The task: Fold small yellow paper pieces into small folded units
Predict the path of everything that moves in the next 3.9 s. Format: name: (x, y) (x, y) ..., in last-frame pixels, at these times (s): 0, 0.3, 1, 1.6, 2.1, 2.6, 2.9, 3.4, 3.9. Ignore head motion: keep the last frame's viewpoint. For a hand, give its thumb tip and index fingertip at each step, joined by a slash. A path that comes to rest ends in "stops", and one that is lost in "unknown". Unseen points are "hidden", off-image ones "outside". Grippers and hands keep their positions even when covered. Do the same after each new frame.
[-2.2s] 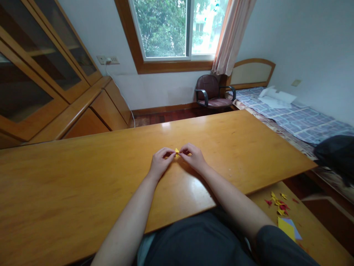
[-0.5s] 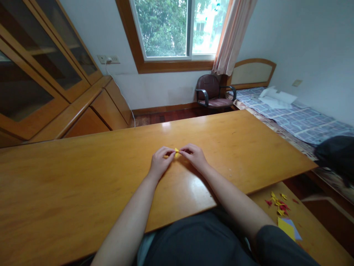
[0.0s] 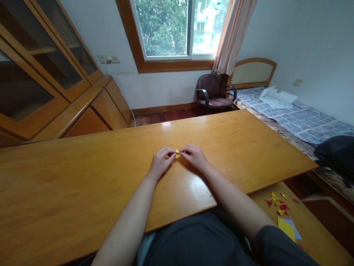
left hand: (176, 154)/(177, 155) (175, 153)/(174, 150) (173, 150)/(171, 145) (176, 154)/(175, 153) (176, 154)/(177, 154) stops

